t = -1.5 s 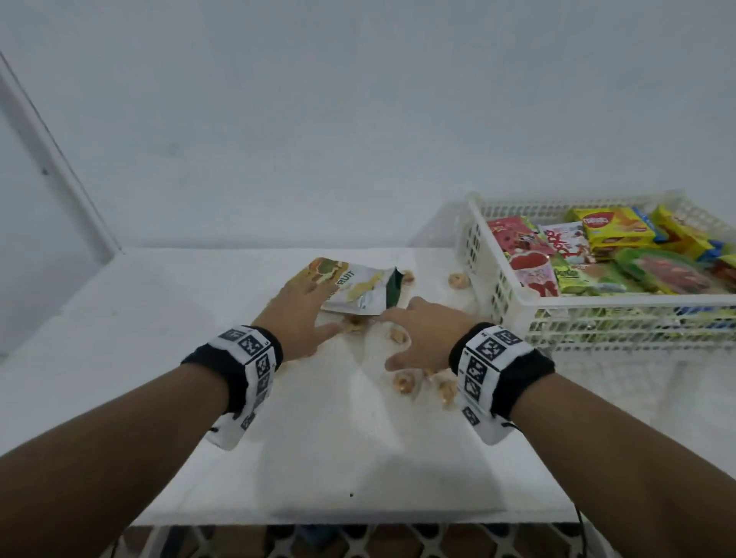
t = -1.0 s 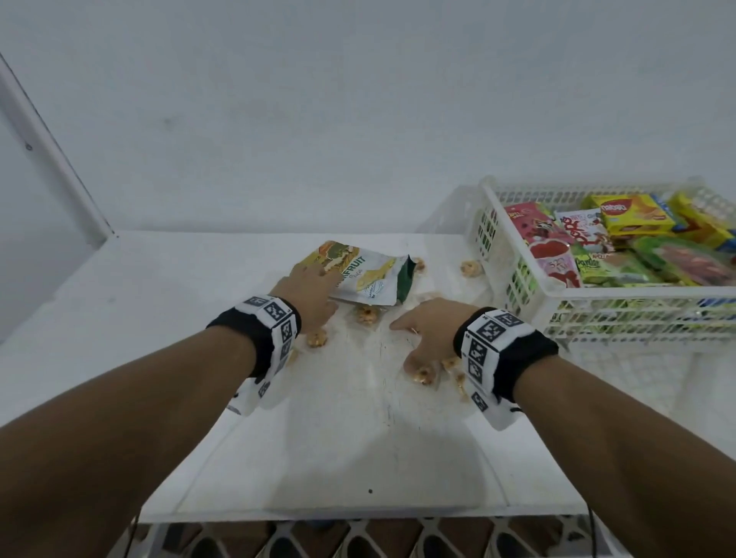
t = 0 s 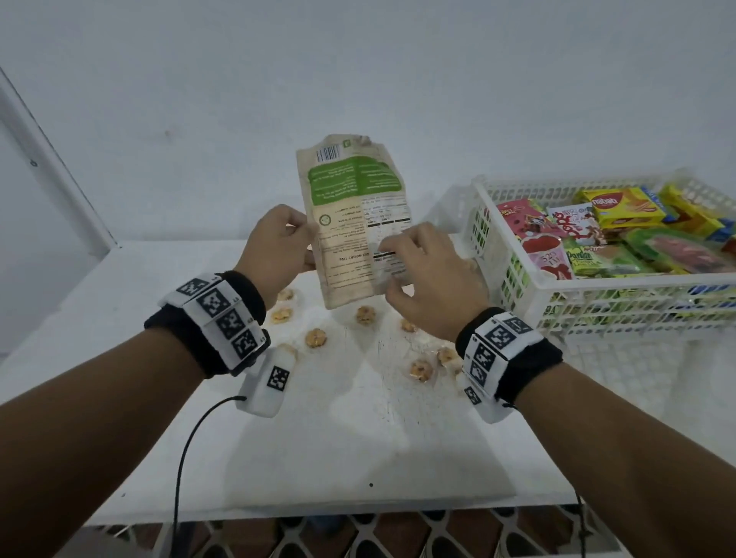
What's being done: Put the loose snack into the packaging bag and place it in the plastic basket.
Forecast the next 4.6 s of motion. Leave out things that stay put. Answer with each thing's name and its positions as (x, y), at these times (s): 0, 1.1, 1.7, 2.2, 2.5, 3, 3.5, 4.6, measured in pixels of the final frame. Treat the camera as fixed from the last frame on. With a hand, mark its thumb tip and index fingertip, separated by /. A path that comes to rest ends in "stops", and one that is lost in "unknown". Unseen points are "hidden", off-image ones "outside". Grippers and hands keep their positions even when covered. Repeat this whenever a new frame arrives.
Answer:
green and tan jackfruit pouch: (354, 219) (358, 274) (226, 164) (191, 281) (261, 266) stops
wrapped round snack: (366, 314) (366, 314) (374, 371) (363, 348) (363, 353) (381, 354) stops
left hand: (313, 222)/(309, 228) (337, 258)/(332, 273) (166, 148)/(174, 149) (233, 323)/(224, 298) (318, 351)/(286, 310) (373, 344)/(354, 310) (350, 310)/(320, 292) (409, 280)/(419, 261)
right hand: (390, 281)/(386, 251) (382, 298)/(381, 279) (366, 384)/(357, 368) (352, 354)/(351, 341) (404, 358)/(425, 307) (422, 367)/(423, 319) (422, 356)/(443, 311) (484, 309)/(469, 299)

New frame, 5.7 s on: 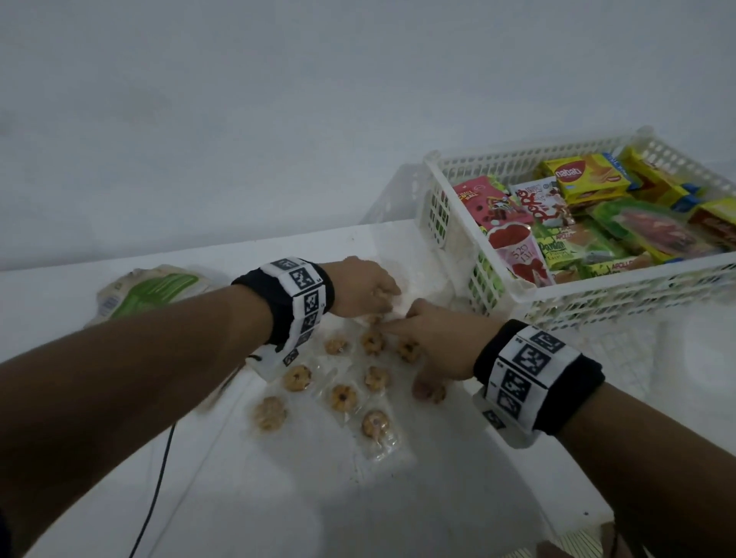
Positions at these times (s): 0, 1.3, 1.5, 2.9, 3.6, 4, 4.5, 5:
green and tan jackfruit pouch: (159, 297) (159, 297) (159, 297) (146, 313) (105, 332) (122, 321) (113, 335) (106, 347)
wrapped round snack: (270, 413) (308, 402) (314, 400) (269, 416) stops
left hand: (395, 300)/(399, 287) (345, 398)/(331, 392) (316, 379)/(297, 365) (191, 347)/(176, 362) (25, 331)/(18, 343) (52, 316)/(58, 331) (42, 323)/(47, 337) (15, 345)/(13, 361)
right hand: (413, 396)/(375, 328) (363, 367)/(340, 318) (349, 337)/(345, 308) (315, 278)/(316, 279) (132, 353)/(142, 355) (125, 340)/(133, 321) (157, 326)/(151, 333) (130, 347)/(122, 344)

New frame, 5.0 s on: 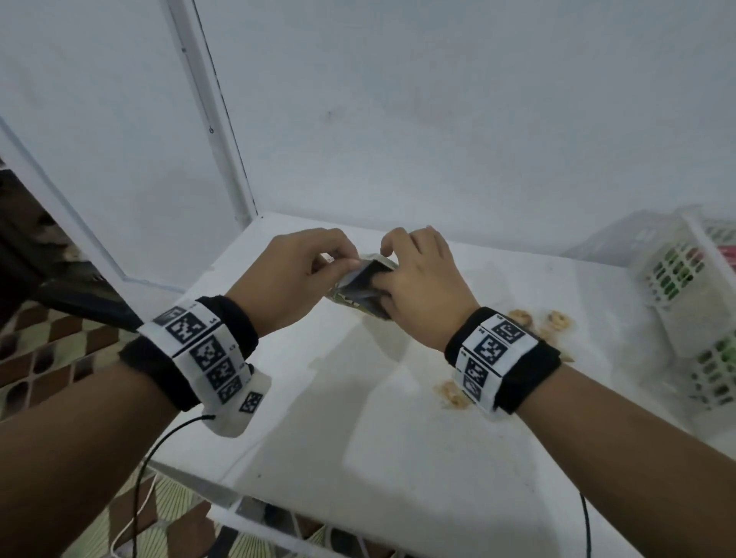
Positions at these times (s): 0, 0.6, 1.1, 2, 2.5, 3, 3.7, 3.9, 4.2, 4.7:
green and tan jackfruit pouch: (363, 285) (368, 236) (374, 269) stops
clear plastic bag: hidden (390, 269) (379, 334) (403, 374) (399, 375) (401, 373) (406, 365) (400, 360) (364, 337) (344, 339)
wrapped round snack: (454, 395) (454, 395) (454, 395) (448, 392) (446, 392) (447, 391) (448, 389) (447, 374) (406, 361) (369, 382)
left hand: (352, 262)/(350, 272) (348, 253)/(345, 261) (390, 320)/(395, 289) (400, 379)/(391, 366) (360, 391)/(368, 389) (367, 384)/(361, 386) (382, 365)/(374, 374) (377, 353)/(374, 357) (348, 305)/(345, 306) (327, 301)/(334, 301)
right hand: (390, 291)/(382, 287) (435, 271)/(426, 261) (412, 314)/(422, 313) (455, 404)/(451, 382) (454, 406)/(450, 385) (453, 406)/(449, 385) (450, 406)/(449, 385) (445, 395)/(450, 367) (402, 375)/(407, 355) (386, 407)/(372, 363)

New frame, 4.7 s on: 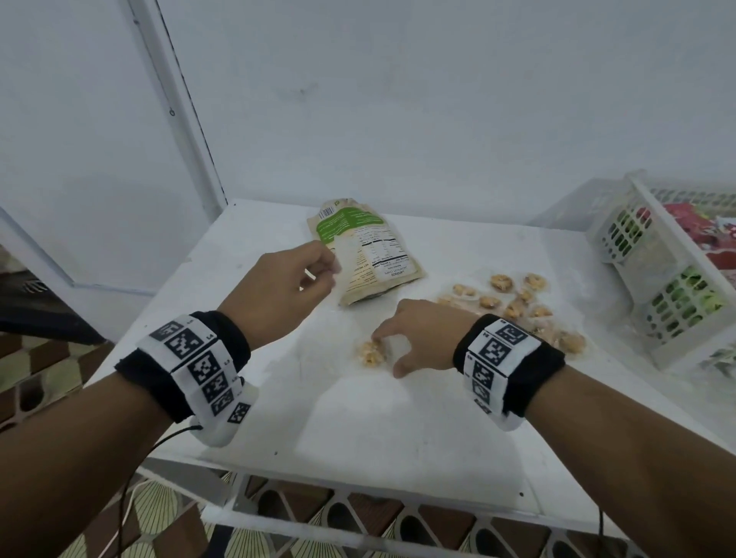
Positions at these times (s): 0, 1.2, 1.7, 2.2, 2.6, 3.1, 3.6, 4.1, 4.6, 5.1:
clear plastic bag: (351, 311) (371, 307) (380, 300) (396, 318) (407, 317) (417, 315) (447, 340) (457, 350) (458, 353) (454, 346)
wrapped round snack: (370, 354) (336, 356) stops
wrapped round snack: hidden hidden hidden hidden hidden hidden (548, 366) (545, 365) (538, 361) (535, 344)
left hand: (330, 275)/(338, 274) (404, 244)/(391, 254) (397, 244)/(395, 205) (425, 287)/(413, 288) (421, 277)/(410, 278) (433, 273)/(442, 271) (463, 299)/(465, 300) (476, 303)/(472, 306) (476, 304)/(471, 306) (472, 297)/(466, 300)
right hand: (392, 375)/(371, 336) (419, 268)/(415, 273) (413, 257)/(431, 237) (429, 271)/(458, 256) (454, 295)/(475, 274) (478, 324)/(462, 324) (550, 343)/(551, 326) (545, 388)/(542, 351) (532, 379)/(519, 341) (553, 365)/(539, 342)

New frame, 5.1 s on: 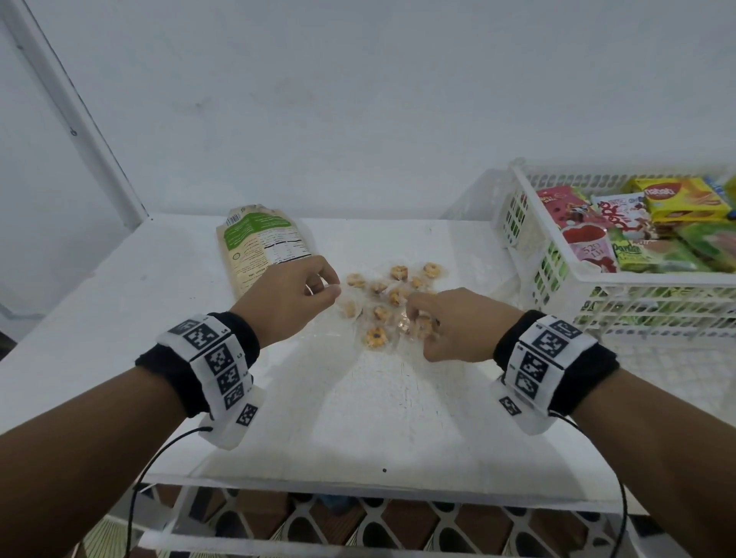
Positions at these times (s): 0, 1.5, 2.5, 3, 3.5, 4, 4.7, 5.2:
clear plastic bag: (324, 334) (286, 315) (259, 305) (251, 308) (255, 308) (259, 307) (282, 318) (279, 316)
left hand: (339, 285)/(335, 288) (296, 264)/(305, 269) (275, 238)/(284, 246) (274, 247)/(280, 238) (288, 249)/(280, 251) (295, 247)/(291, 244) (317, 278)/(309, 282) (314, 273)/(306, 278)
right hand: (428, 344)/(417, 324) (296, 271)/(309, 263) (299, 290)/(293, 258) (294, 281)/(288, 256) (311, 274)/(292, 269) (357, 274)/(368, 254) (398, 330)/(399, 295) (407, 311)/(392, 293)

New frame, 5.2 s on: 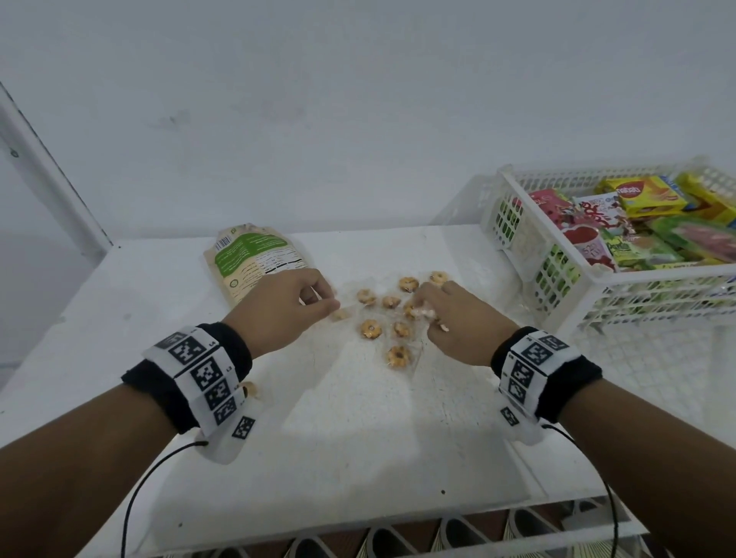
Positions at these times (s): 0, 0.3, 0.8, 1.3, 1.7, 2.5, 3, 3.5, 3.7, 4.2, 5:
clear plastic bag: (308, 347) (310, 348) (310, 348) (286, 350) (277, 353) (279, 346) (276, 347) (282, 351) (282, 349) (279, 352) (273, 364)
left hand: (339, 298)/(331, 303) (340, 297)/(333, 301) (333, 299)/(326, 306) (311, 294)/(314, 306) (302, 287)/(307, 297) (285, 275)/(308, 275) (284, 271)/(302, 266) (298, 277)/(300, 283) (300, 284)/(304, 289) (293, 286)/(298, 292) (303, 290)/(310, 298)
right hand: (431, 325)/(414, 309) (395, 374)/(377, 346) (369, 334)/(360, 316) (310, 316)/(327, 299) (311, 327)/(318, 316) (332, 322)/(324, 310) (320, 317)/(312, 302) (322, 305)/(328, 292) (311, 301)/(317, 286) (313, 304)/(307, 297) (295, 326)/(287, 326)

